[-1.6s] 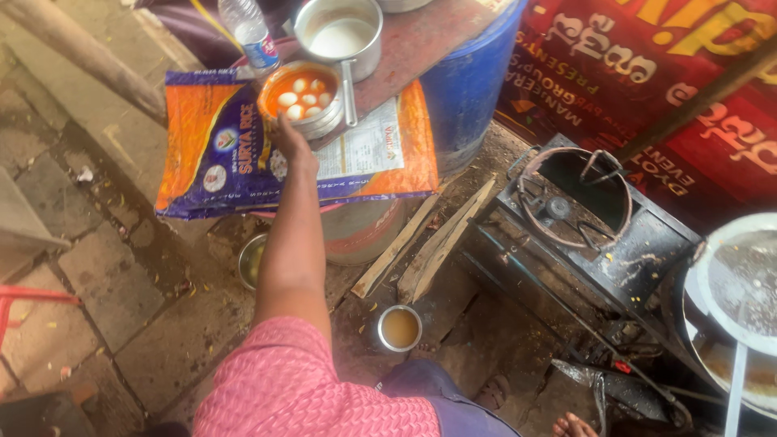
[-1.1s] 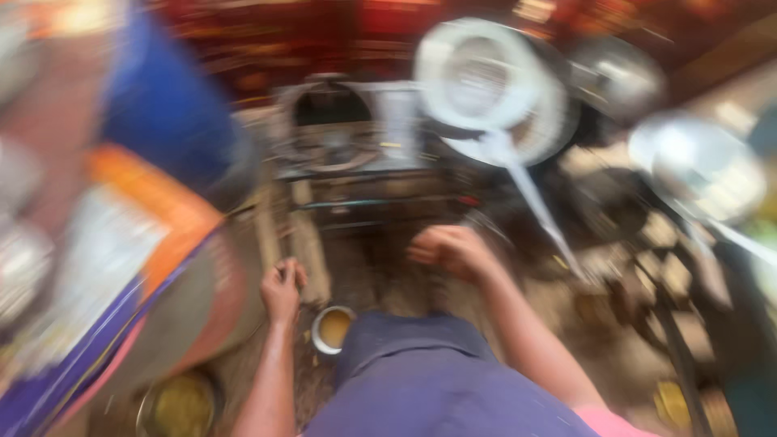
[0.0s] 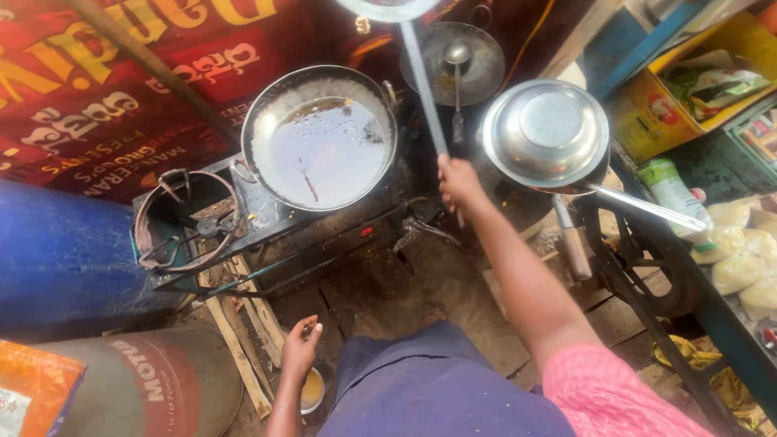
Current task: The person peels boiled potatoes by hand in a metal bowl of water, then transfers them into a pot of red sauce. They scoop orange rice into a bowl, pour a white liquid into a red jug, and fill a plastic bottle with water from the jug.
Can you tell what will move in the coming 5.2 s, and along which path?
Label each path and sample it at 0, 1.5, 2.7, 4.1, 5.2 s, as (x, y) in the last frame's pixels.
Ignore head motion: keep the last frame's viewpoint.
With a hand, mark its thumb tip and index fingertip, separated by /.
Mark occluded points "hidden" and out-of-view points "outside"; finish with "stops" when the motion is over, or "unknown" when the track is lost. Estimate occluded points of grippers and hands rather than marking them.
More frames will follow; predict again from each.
long-handled mesh strainer: (391, 7) hidden hidden hidden (399, 80)
small steel plate: hidden hidden outside (572, 333) (441, 208)
wide steel bowl lid: (545, 134) (545, 134) (545, 134) (545, 134) (700, 161)
left hand: (321, 324)/(316, 315) outside outside (520, 324)/(521, 311) (408, 229)/(389, 195)
right hand: (443, 157)/(444, 177) outside outside (619, 348)/(607, 331) (651, 208)/(664, 202)

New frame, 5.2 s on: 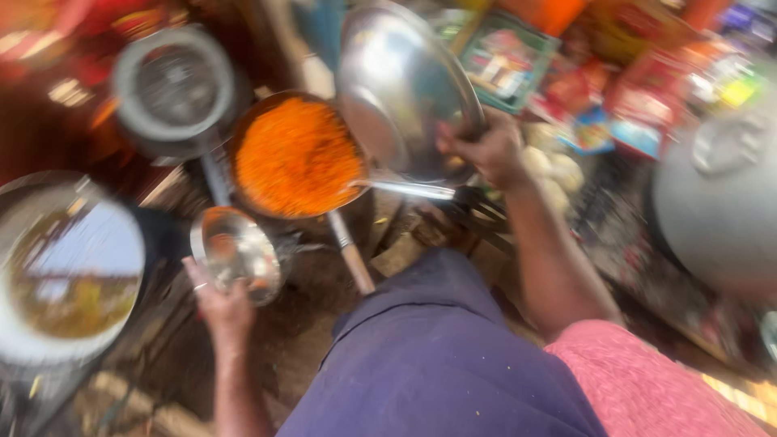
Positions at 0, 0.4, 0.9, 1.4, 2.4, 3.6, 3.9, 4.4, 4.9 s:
small steel plate: (236, 255) (202, 270) (208, 272) (161, 292) (170, 280) (176, 280) (179, 278) (195, 273) (230, 222)
wide steel bowl lid: (407, 92) (580, 226) (558, 235) stops
long steel serving spoon: (398, 187) (398, 187) (398, 187) (325, 203) (316, 183) (320, 197) (317, 193) (326, 207) (325, 190)
left hand: (238, 283)/(191, 258) (200, 290)/(162, 260) (224, 286)/(193, 268) (196, 301)/(164, 283) (204, 296)/(176, 277) (210, 297)/(183, 276) (210, 295)/(187, 274) (218, 287)/(198, 267) (234, 233)/(224, 219)
right hand: (443, 143)/(451, 131) (542, 242)/(549, 241) (435, 201)/(440, 209) (375, 226)/(377, 219) (370, 187)/(373, 184) (362, 198)/(363, 189) (365, 194)/(369, 188) (364, 211)/(368, 213) (376, 209)/(379, 213)

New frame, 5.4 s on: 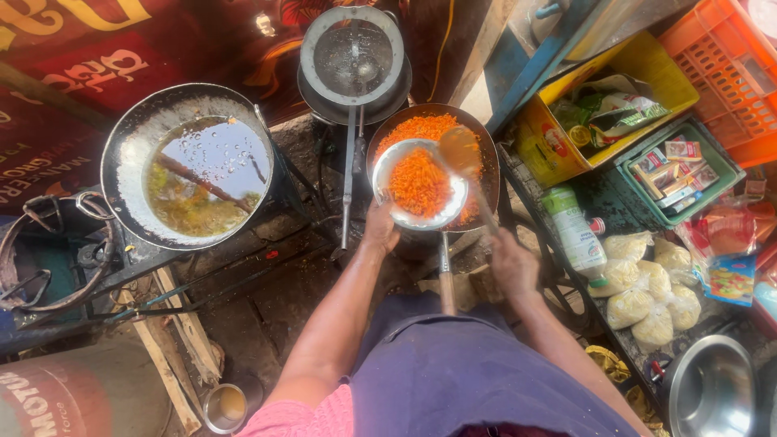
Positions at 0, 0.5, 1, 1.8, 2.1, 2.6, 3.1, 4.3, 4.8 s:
small steel plate: (420, 185) (368, 212) (352, 215) (405, 194) (406, 192) (374, 205) (389, 202) (381, 208) (372, 178)
wide steel bowl lid: (713, 390) (713, 390) (713, 390) (713, 390) (713, 390) (713, 390) (713, 390) (713, 390) outside
long steel serving spoon: (477, 194) (449, 212) (448, 219) (440, 226) (446, 215) (463, 214) (462, 226) (449, 210) (449, 210)
left hand: (391, 192)/(396, 181) (336, 225)/(343, 214) (319, 230)/(328, 218) (377, 206)/(380, 197) (375, 205)/(382, 194) (338, 217)/(346, 205) (356, 214)/(361, 200) (347, 226)/(342, 204) (344, 211)/(360, 183)
right hand: (492, 241)/(498, 234) (481, 233)/(482, 231) (478, 245)/(476, 246) (460, 263)/(466, 250) (473, 256)/(480, 242) (483, 236)/(487, 238) (487, 276)/(489, 263) (547, 239)/(550, 235) (667, 379)/(678, 390)

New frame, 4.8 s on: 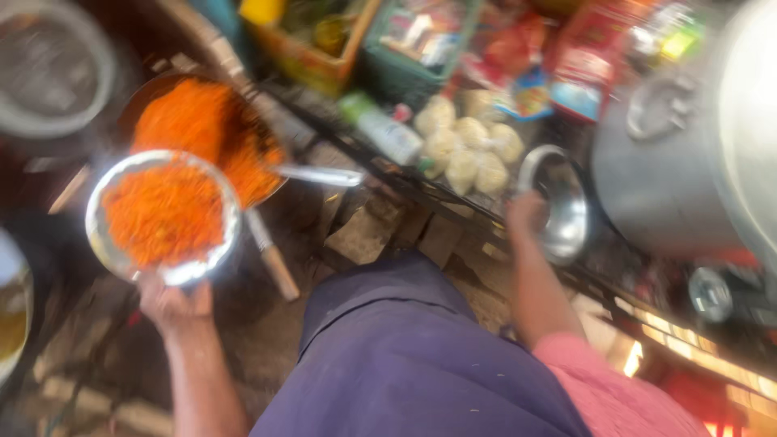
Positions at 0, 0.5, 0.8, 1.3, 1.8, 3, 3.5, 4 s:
small steel plate: (163, 217) (72, 319) (43, 332) (61, 315) (304, 145) (552, 88) (552, 80) hidden
wide steel bowl lid: (554, 204) (296, 114) (156, 155) (190, 175) (183, 178) stops
left hand: (156, 263)/(157, 230) (45, 378)/(52, 341) (14, 389)/(15, 358) (26, 370)/(30, 341) (247, 175)/(270, 158) (532, 93)/(509, 97) (537, 84)/(521, 83) (661, 157)/(650, 149)
right hand: (515, 202)/(526, 204) (380, 104)/(379, 103) (241, 144)/(237, 146) (246, 169)/(247, 168) (445, 244)/(445, 235) outside outside (616, 407)/(609, 410)

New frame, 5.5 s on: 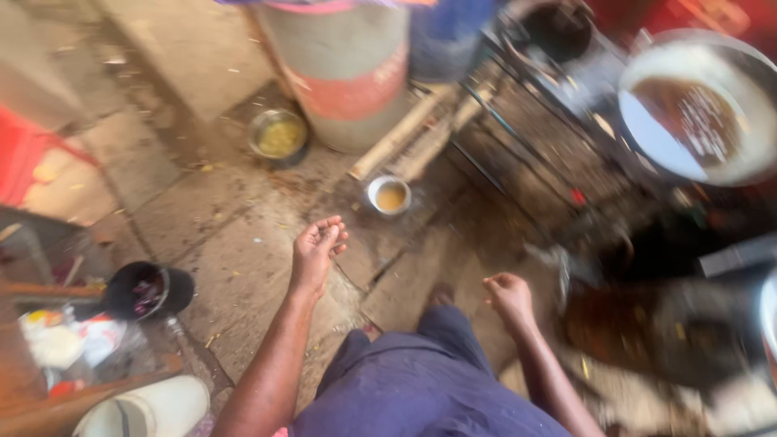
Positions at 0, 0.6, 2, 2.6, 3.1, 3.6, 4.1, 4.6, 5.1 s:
red plastic jug: hidden hidden outside (18, 178) (169, 134) (289, 164) (294, 171) (301, 137) (317, 42)
orange and purple rice sack: hidden (285, 3) (285, 3) (285, 3) (285, 3) (285, 3) (285, 3) (285, 3) outside
left hand: (335, 230)/(338, 220) (236, 203)/(239, 195) outside (50, 192)/(50, 186) (169, 157)/(182, 149) (219, 156)/(230, 149) (224, 167)/(236, 160) (277, 69)/(277, 71) outside
right hand: (485, 281)/(486, 282) (379, 186)/(386, 179) (131, 181)/(140, 183) (63, 200)/(58, 184) (189, 175)/(194, 165) (298, 196)/(291, 187) (303, 198)/(300, 192) (313, 156)/(315, 151) (322, 35)/(333, 47)

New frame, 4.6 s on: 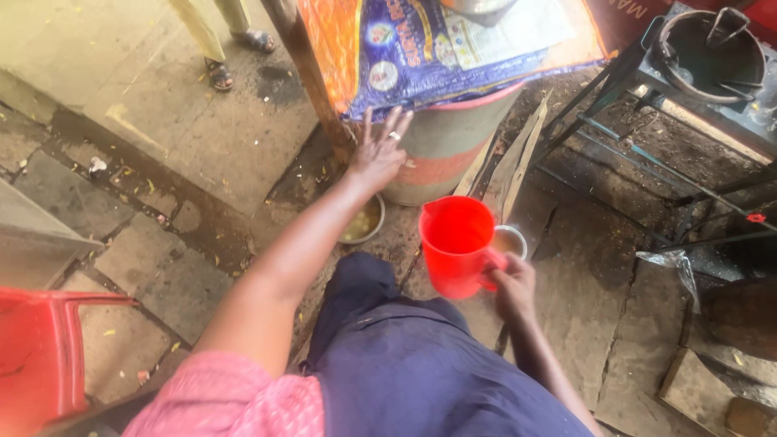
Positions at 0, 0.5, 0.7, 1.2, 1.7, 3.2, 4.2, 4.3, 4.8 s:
red plastic jug: (458, 245) (477, 128) (475, 109) (486, 114) (472, 104) (256, 47) outside outside (377, 2)
orange and purple rice sack: (449, 51) outside outside outside outside outside stops
left hand: (392, 161)/(389, 162) (368, 29)/(378, 30) (363, 13)/(377, 14) (358, 47)/(377, 41) (380, 111)/(382, 109) (268, 84)/(273, 89) (256, 36)/(265, 50) (257, 31)/(264, 44) (344, 13)/(345, 50)
right hand: (489, 269)/(487, 260) (492, 121)/(506, 132) (478, 79)/(495, 91) (471, 68)/(480, 72) (503, 87)/(503, 95) (476, 4)/(475, 16) outside outside (577, 46)/(571, 52)

